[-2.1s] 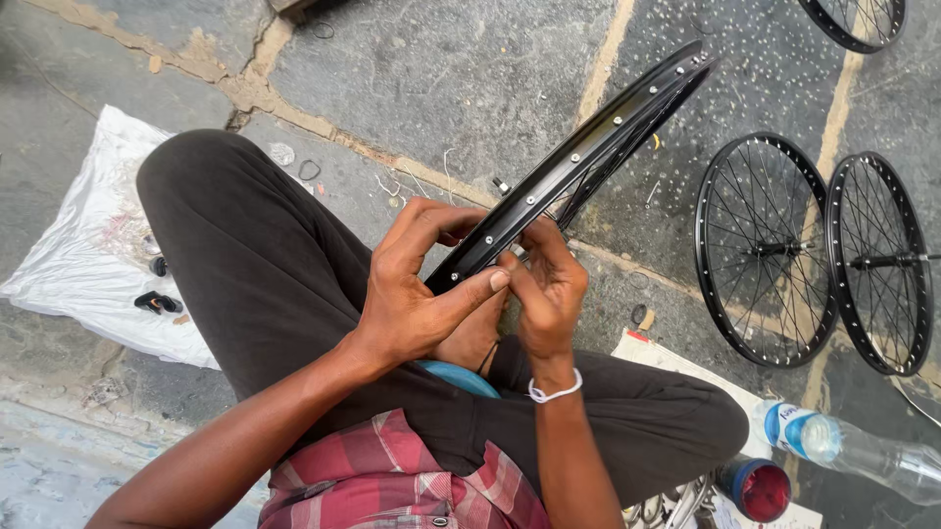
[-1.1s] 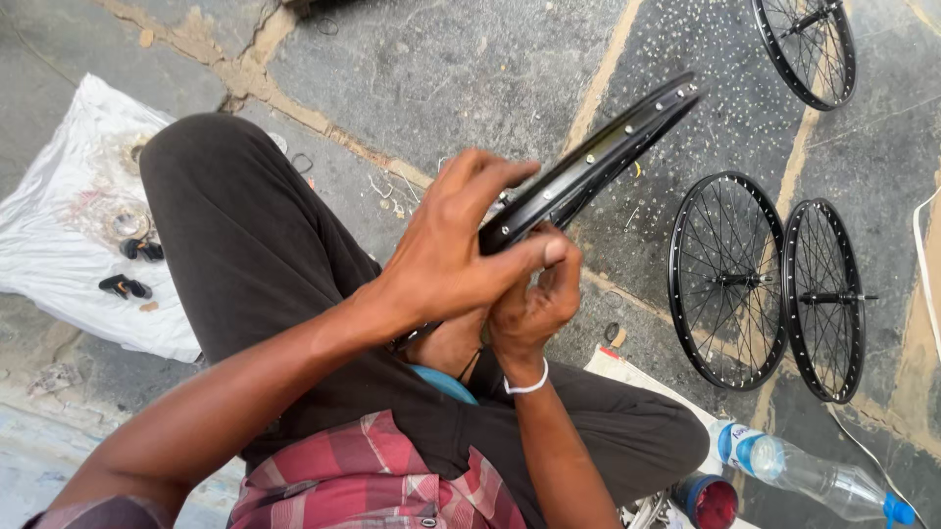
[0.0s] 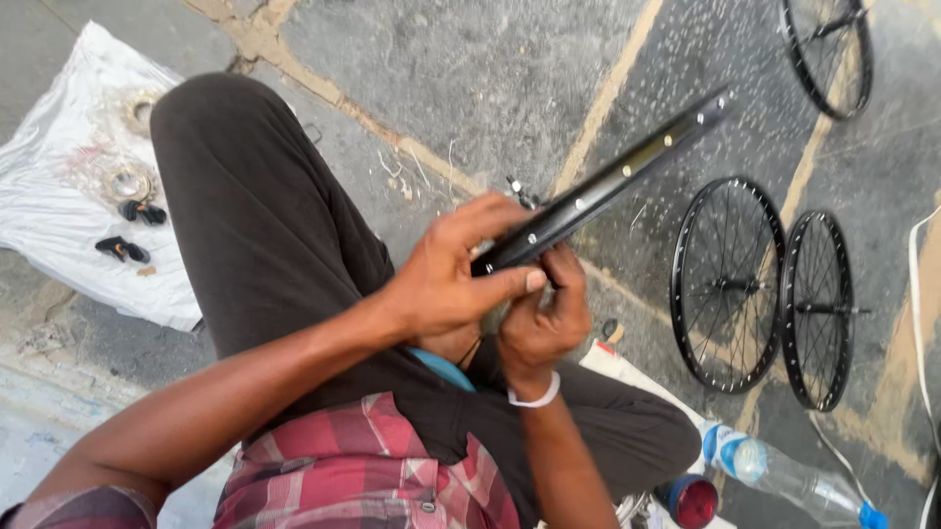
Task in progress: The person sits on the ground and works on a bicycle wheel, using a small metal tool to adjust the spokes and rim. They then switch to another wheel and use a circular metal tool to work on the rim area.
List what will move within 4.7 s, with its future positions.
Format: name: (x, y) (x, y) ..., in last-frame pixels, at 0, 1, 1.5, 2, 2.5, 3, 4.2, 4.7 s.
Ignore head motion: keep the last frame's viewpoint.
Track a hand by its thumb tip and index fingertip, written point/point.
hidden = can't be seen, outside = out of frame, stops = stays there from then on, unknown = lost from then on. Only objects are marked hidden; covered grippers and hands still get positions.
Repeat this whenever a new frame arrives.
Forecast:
black spoked bicycle wheel: (566, 213) (585, 204) (579, 208) (583, 213) (583, 219) (591, 201) (573, 222) (587, 214)
round metal spoke wrench: hidden hidden hidden hidden hidden (553, 267) (542, 296) hidden
left hand: (537, 285)/(549, 225) (570, 249)/(570, 193) (521, 288)/(504, 239) (529, 289)/(529, 226) (531, 291)/(518, 230) (557, 235)/(555, 180) (523, 302)/(529, 249) (524, 285)/(504, 237)
right hand: (530, 270)/(550, 246) (546, 264)/(545, 245) (519, 274)/(517, 219) (497, 278)/(528, 259) (523, 261)/(547, 250) (552, 268)/(570, 246) (514, 282)/(540, 253) (507, 264)/(535, 242)

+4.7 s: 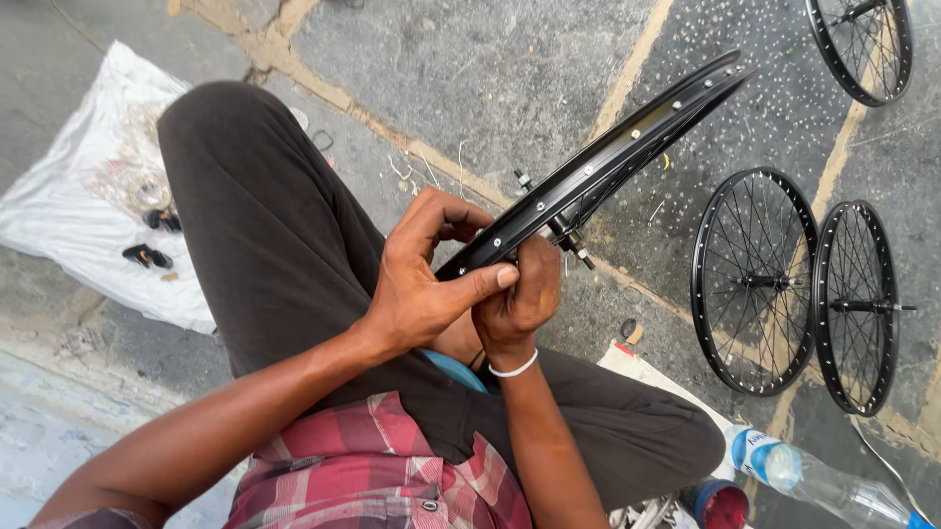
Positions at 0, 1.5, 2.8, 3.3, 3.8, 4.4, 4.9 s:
black spoked bicycle wheel: (566, 198) (559, 194) (556, 200) (554, 186) (584, 219) (596, 259) (596, 241)
round metal spoke wrench: hidden (532, 245) hidden (532, 234) (635, 246) (656, 232) (646, 225)
left hand: (506, 274)/(483, 227) (510, 269)/(508, 207) (499, 286)/(487, 237) (493, 271)/(479, 220) (557, 292)/(545, 224) (554, 275)/(546, 220) (584, 219)/(526, 215)
right hand: (492, 255)/(518, 231) (508, 240)/(529, 208) (496, 267)/(506, 213) (494, 253)/(515, 240) (624, 255)/(624, 250) (665, 246)/(662, 224) (656, 239)/(640, 230)

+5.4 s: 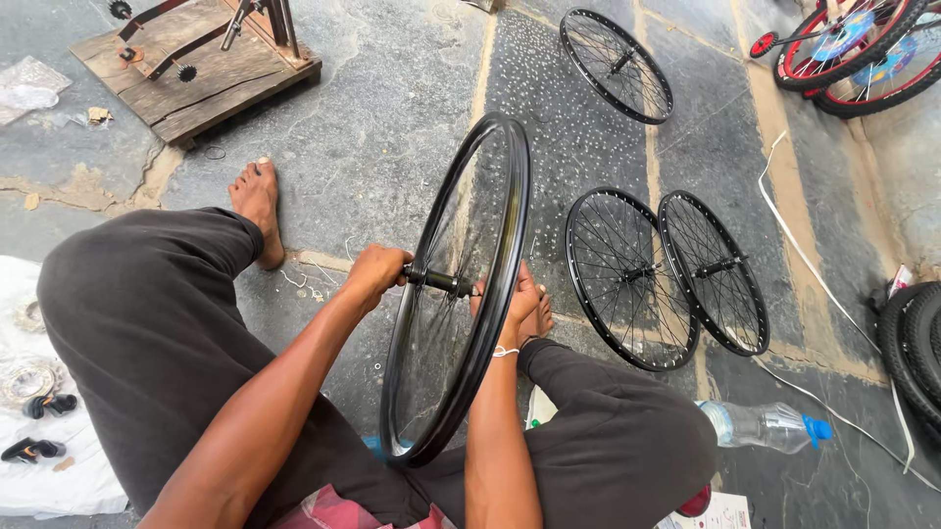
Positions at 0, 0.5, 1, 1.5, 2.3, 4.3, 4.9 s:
black spoked bicycle wheel: (453, 287) (442, 278) (440, 281) (428, 262) (410, 309) (625, 206) (610, 204)
round metal spoke wrench: (513, 255) (506, 251) (501, 256) (489, 245) (721, 282) hidden hidden
left hand: (408, 254)/(403, 276) (402, 247)/(396, 271) (399, 250)/(395, 272) (406, 193)/(388, 197) (446, 247)/(398, 173) (572, 268)/(561, 264) (479, 279)/(487, 281)
right hand: (520, 260)/(506, 259) (524, 249)/(514, 248) (520, 251)/(507, 252) (504, 240)/(494, 239) (727, 313)/(702, 287) (501, 349)/(515, 346) (506, 359)/(508, 354)

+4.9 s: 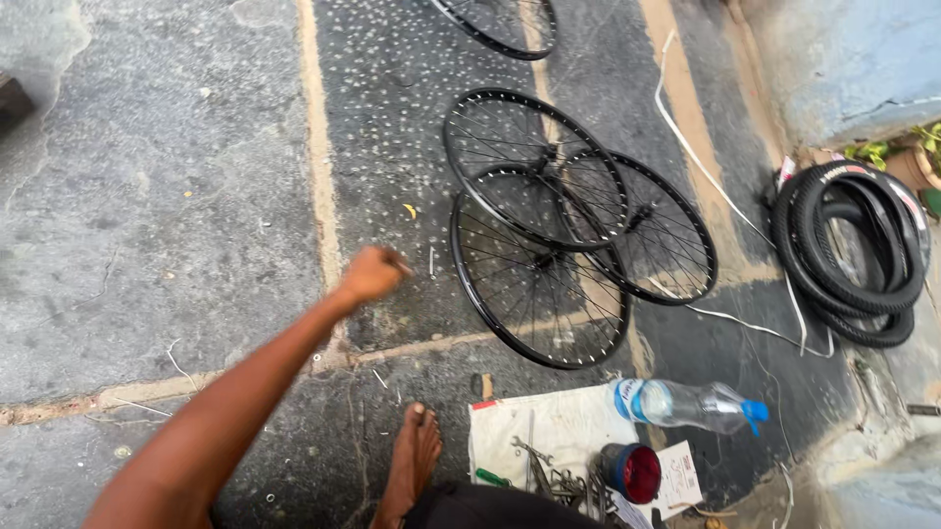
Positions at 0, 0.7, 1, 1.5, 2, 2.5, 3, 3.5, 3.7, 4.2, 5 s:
black spoked bicycle wheel: (497, 15) (497, 15) outside outside (295, 210) (240, 351) (265, 409) (284, 415) (290, 423) (279, 421) (289, 431)
round metal spoke wrench: hidden (464, 10) (437, 45) (387, 109) (329, 183) (351, 323) (242, 492) outside outside outside outside
left hand: (400, 273)/(409, 270) (271, 141)/(215, 107) (282, 189)/(233, 159) (323, 134)/(274, 96) (329, 267)/(288, 225) (231, 392)/(206, 346) outside/(85, 483) outside outside/(71, 528) outside outside
right hand: (454, 466)/(455, 449) (450, 15)/(470, 5) (478, 72)/(483, 49) outside (311, 186)/(323, 193) (343, 330)/(352, 327) outside/(264, 474) outside outside/(170, 517) outside outside/(131, 499)

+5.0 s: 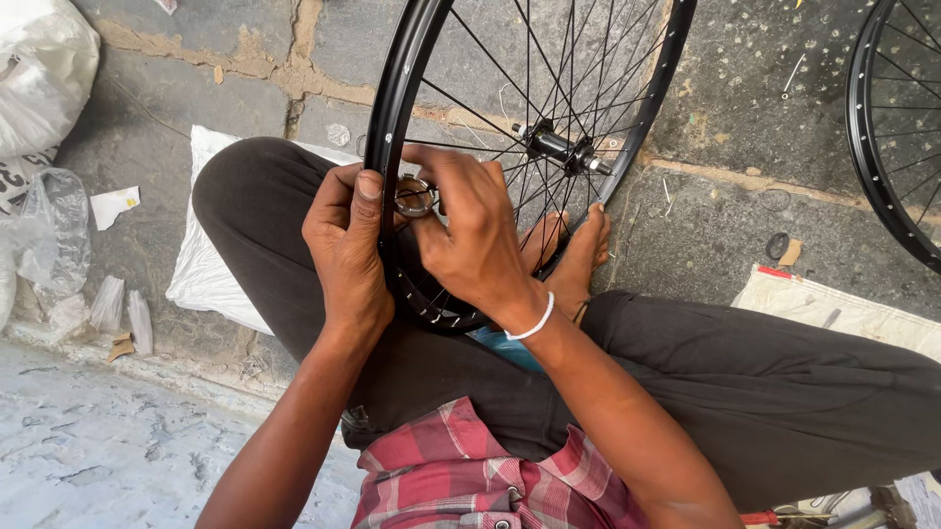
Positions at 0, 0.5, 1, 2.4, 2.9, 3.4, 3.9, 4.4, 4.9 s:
round metal spoke wrench: (415, 195) (492, 175) (415, 218) (403, 213) (406, 215) (415, 228) (410, 224) stops
left hand: (369, 181)/(387, 180) (381, 176)/(396, 173) (355, 226)/(385, 243) (364, 218)/(377, 209) (343, 180)/(382, 196) (365, 226)/(381, 234) (363, 213)/(379, 213) (361, 211)/(380, 215) (355, 203)/(376, 208)
right hand: (417, 196)/(414, 141) (479, 187)/(494, 169) (419, 245)/(418, 195) (432, 227)/(418, 212) (396, 236)/(411, 212) (423, 265)/(421, 216) (433, 225)/(428, 175) (404, 247)/(411, 222) (404, 274)/(395, 209)

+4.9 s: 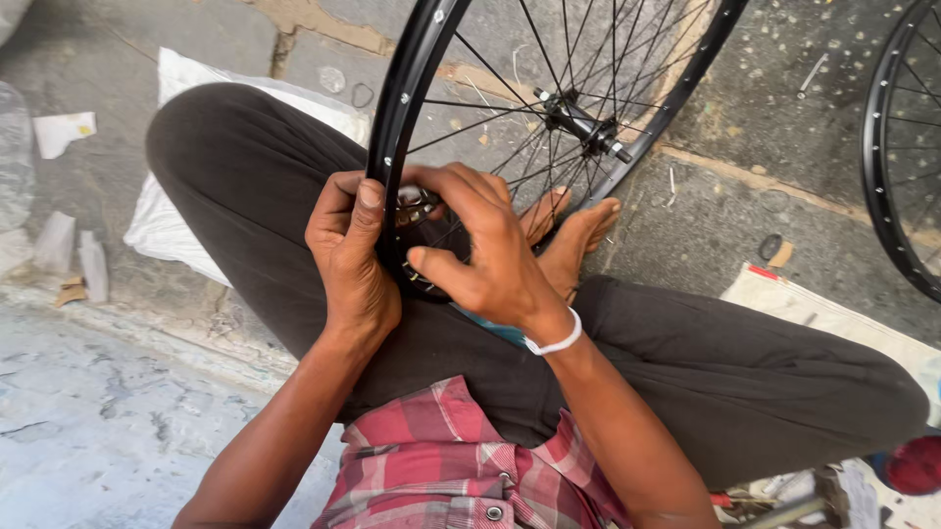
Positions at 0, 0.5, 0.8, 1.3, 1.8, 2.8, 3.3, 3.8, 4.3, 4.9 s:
round metal spoke wrench: (416, 206) (450, 154) (415, 172) (414, 180) (420, 168) (418, 215) (419, 210) (413, 205) (419, 196) (420, 199)
left hand: (366, 179)/(385, 186) (375, 157)/(387, 189) (365, 162)/(380, 171) (367, 166)/(379, 166) (368, 168)/(385, 168) (375, 193)/(387, 195) (373, 197)/(389, 187) (367, 191)/(381, 192) (374, 189)/(389, 226) (368, 193)/(379, 190)
right hand: (413, 259)/(408, 190) (448, 178)/(458, 139) (438, 193)/(430, 163) (430, 177)/(426, 102) (440, 195)/(435, 166) (432, 242)/(421, 185) (455, 205)/(445, 159) (421, 220)/(438, 196) (444, 230)/(426, 156) (424, 212)/(440, 189)

